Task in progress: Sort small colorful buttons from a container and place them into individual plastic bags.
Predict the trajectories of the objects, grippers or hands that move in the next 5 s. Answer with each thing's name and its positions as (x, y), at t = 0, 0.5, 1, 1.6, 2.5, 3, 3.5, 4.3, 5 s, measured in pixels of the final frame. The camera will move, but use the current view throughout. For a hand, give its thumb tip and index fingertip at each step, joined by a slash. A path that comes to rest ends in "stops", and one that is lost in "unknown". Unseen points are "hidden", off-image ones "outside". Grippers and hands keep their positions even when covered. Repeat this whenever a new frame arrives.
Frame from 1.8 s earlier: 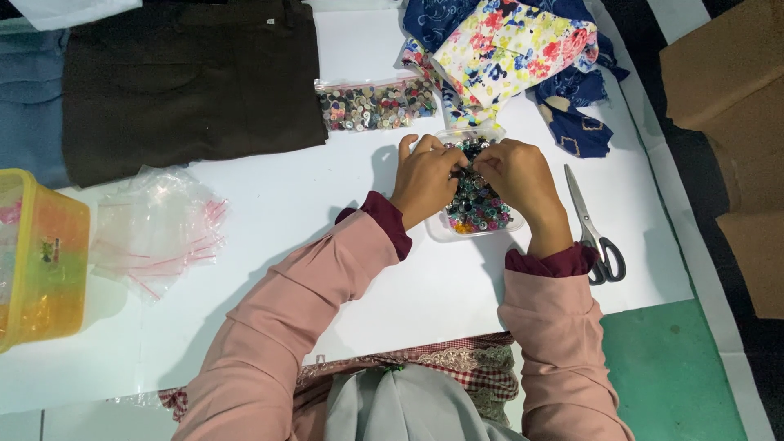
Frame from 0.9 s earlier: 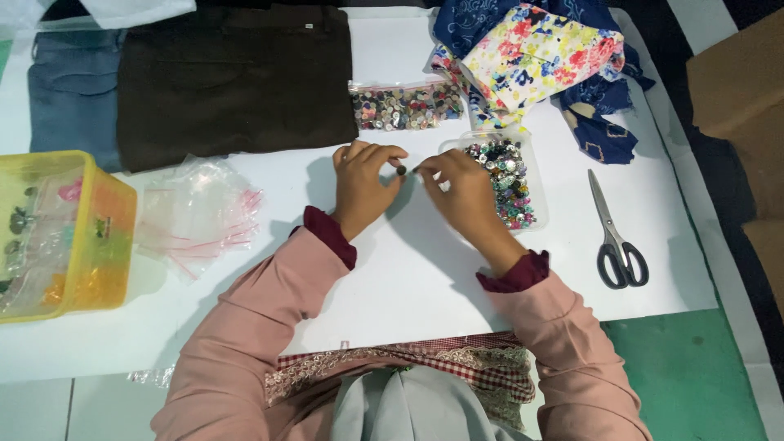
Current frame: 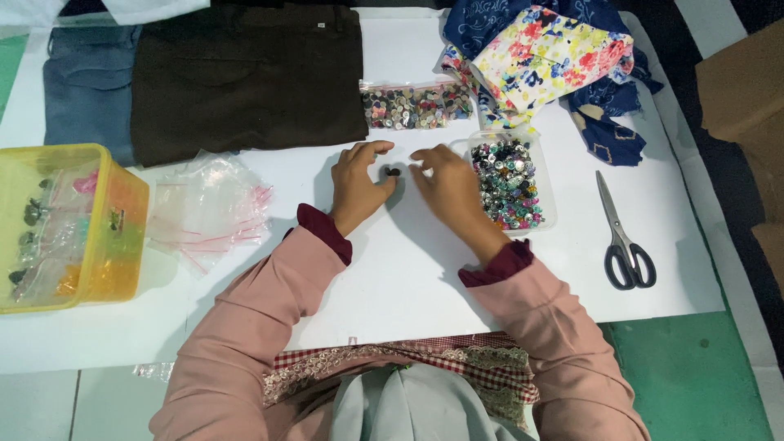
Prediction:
dark round button: hidden hidden hidden hidden (517, 164) (409, 175) (398, 174) stops
left hand: (390, 179)/(391, 150) (459, 174)/(469, 166) (483, 175)/(481, 179) (481, 177)/(477, 182) (472, 162)/(471, 160) (381, 174)/(378, 177) (382, 177)/(378, 179) (476, 161)/(480, 154) (481, 168)/(479, 175)
right hand: (416, 168)/(413, 159) (489, 172)/(485, 161) (509, 167)/(502, 162) (497, 183)/(494, 176) (510, 168)/(511, 164) (418, 177)/(413, 170) (409, 173)/(405, 169) (508, 154)/(506, 143) (517, 160)/(511, 145)

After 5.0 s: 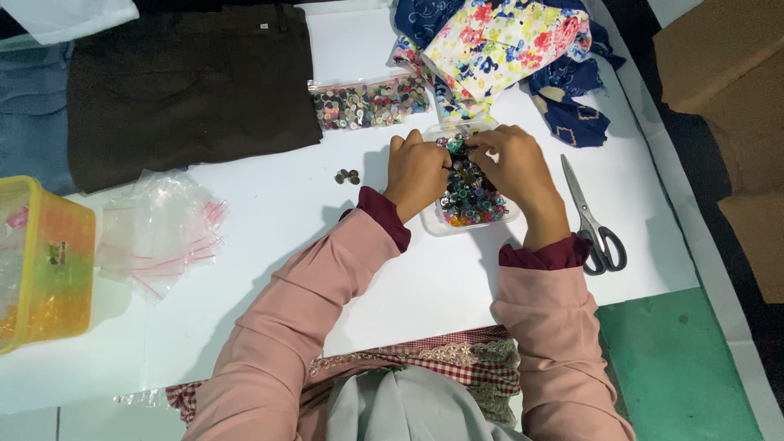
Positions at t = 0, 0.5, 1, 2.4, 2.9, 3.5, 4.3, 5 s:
left hand: (444, 166)/(442, 173) (449, 165)/(448, 165) (442, 158)/(444, 155) (341, 181)/(343, 173) (368, 180)/(364, 169) (469, 185)/(473, 176) (468, 162)/(470, 164) (473, 179)/(474, 174)
right hand: (477, 156)/(470, 141) (469, 176)/(467, 163) (468, 165)/(461, 150) (370, 176)/(361, 166) (422, 144)/(422, 133) (494, 186)/(493, 178) (491, 163)/(489, 156) (496, 160)/(495, 154)

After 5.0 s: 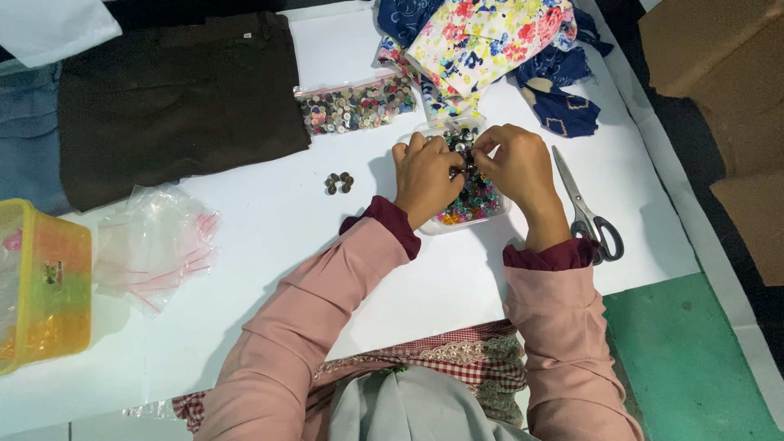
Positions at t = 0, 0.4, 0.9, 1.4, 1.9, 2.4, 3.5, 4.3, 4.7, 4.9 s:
small clear zip bag: hidden hidden hidden hidden hidden hidden (147, 247) (200, 225) (260, 197) (297, 179)
dark round button: hidden hidden hidden hidden (334, 188) (328, 203) stops
left hand: (457, 174)/(458, 170) (457, 170)/(455, 168) (462, 159)/(458, 160) (385, 157)/(382, 155) (331, 191)/(335, 184) (323, 191)/(323, 178) (155, 268)/(138, 243) (147, 241)/(131, 227) (271, 209)/(251, 171) (309, 189)/(305, 185)
right hand: (479, 154)/(478, 148) (479, 151)/(479, 145) (478, 149)/(479, 143) (461, 145)/(462, 140) (368, 188)/(363, 185) (362, 180)/(359, 175) (162, 244)/(146, 241) (214, 212)/(208, 206) (278, 178)/(271, 181) (309, 172)/(294, 163)

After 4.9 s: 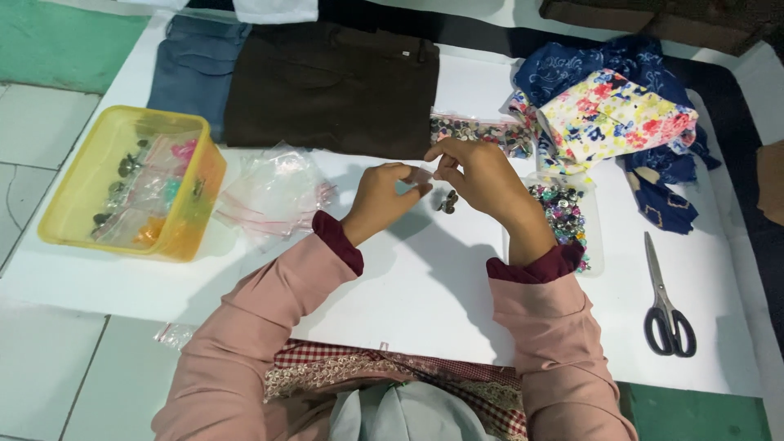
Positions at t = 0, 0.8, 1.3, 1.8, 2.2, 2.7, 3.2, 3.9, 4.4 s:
left hand: (427, 187)/(425, 182) (420, 183)/(413, 182) (424, 191)/(418, 184) (446, 196)/(424, 161) (440, 190)/(425, 164) (437, 185)/(425, 164) (439, 188)/(424, 162) (437, 188)/(420, 161) (433, 180)/(418, 157)
right hand: (440, 173)/(430, 161) (430, 174)/(431, 168) (432, 182)/(426, 175) (431, 179)/(423, 173) (430, 164)/(427, 163) (458, 185)/(450, 181) (453, 187)/(447, 188) (427, 167)/(426, 156) (446, 162)/(441, 154)

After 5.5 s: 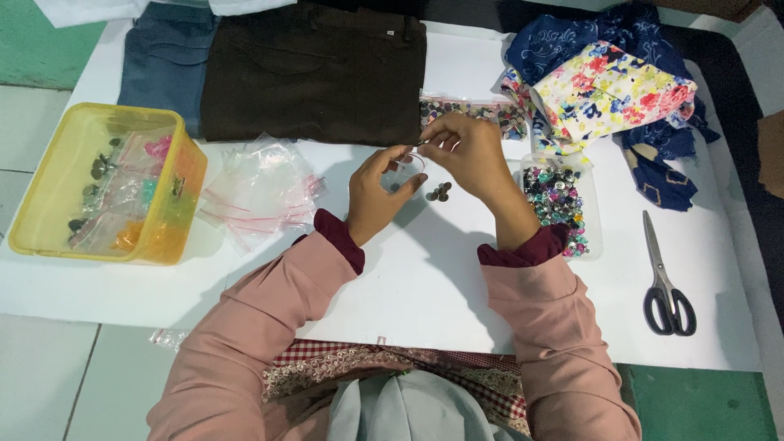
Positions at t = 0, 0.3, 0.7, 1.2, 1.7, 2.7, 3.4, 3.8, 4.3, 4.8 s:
right hand: (422, 150)/(425, 136) (418, 160)/(413, 152) (444, 150)/(440, 135) (445, 187)/(441, 180) (443, 188)/(437, 182) (439, 156)/(439, 154) (440, 203)/(430, 189) (446, 155)/(440, 149) (416, 159)/(410, 146) (407, 168)/(408, 161)

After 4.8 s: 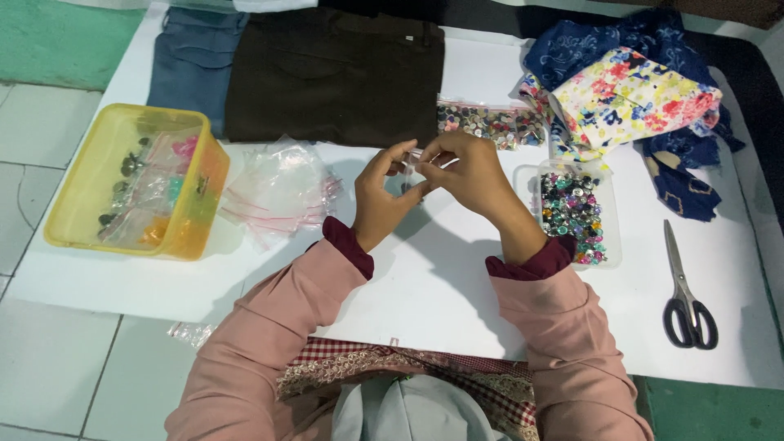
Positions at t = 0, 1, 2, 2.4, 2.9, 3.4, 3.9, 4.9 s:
small clear zip bag: (409, 172) (208, 211) (121, 253) (107, 248) (104, 242) hidden hidden hidden
left hand: (435, 181)/(415, 141) (241, 232)/(214, 219) (113, 263)/(121, 264) (119, 240)/(114, 236) (364, 197)/(358, 187) (527, 215)/(531, 210) (536, 220)/(538, 215) (559, 196)/(565, 187)
right hand: (420, 168)/(421, 162) (228, 230)/(223, 204) (175, 256)/(169, 260) (180, 228)/(157, 237) (400, 193)/(380, 190) (563, 206)/(556, 196) (565, 219)/(555, 207) (568, 196)/(568, 189)

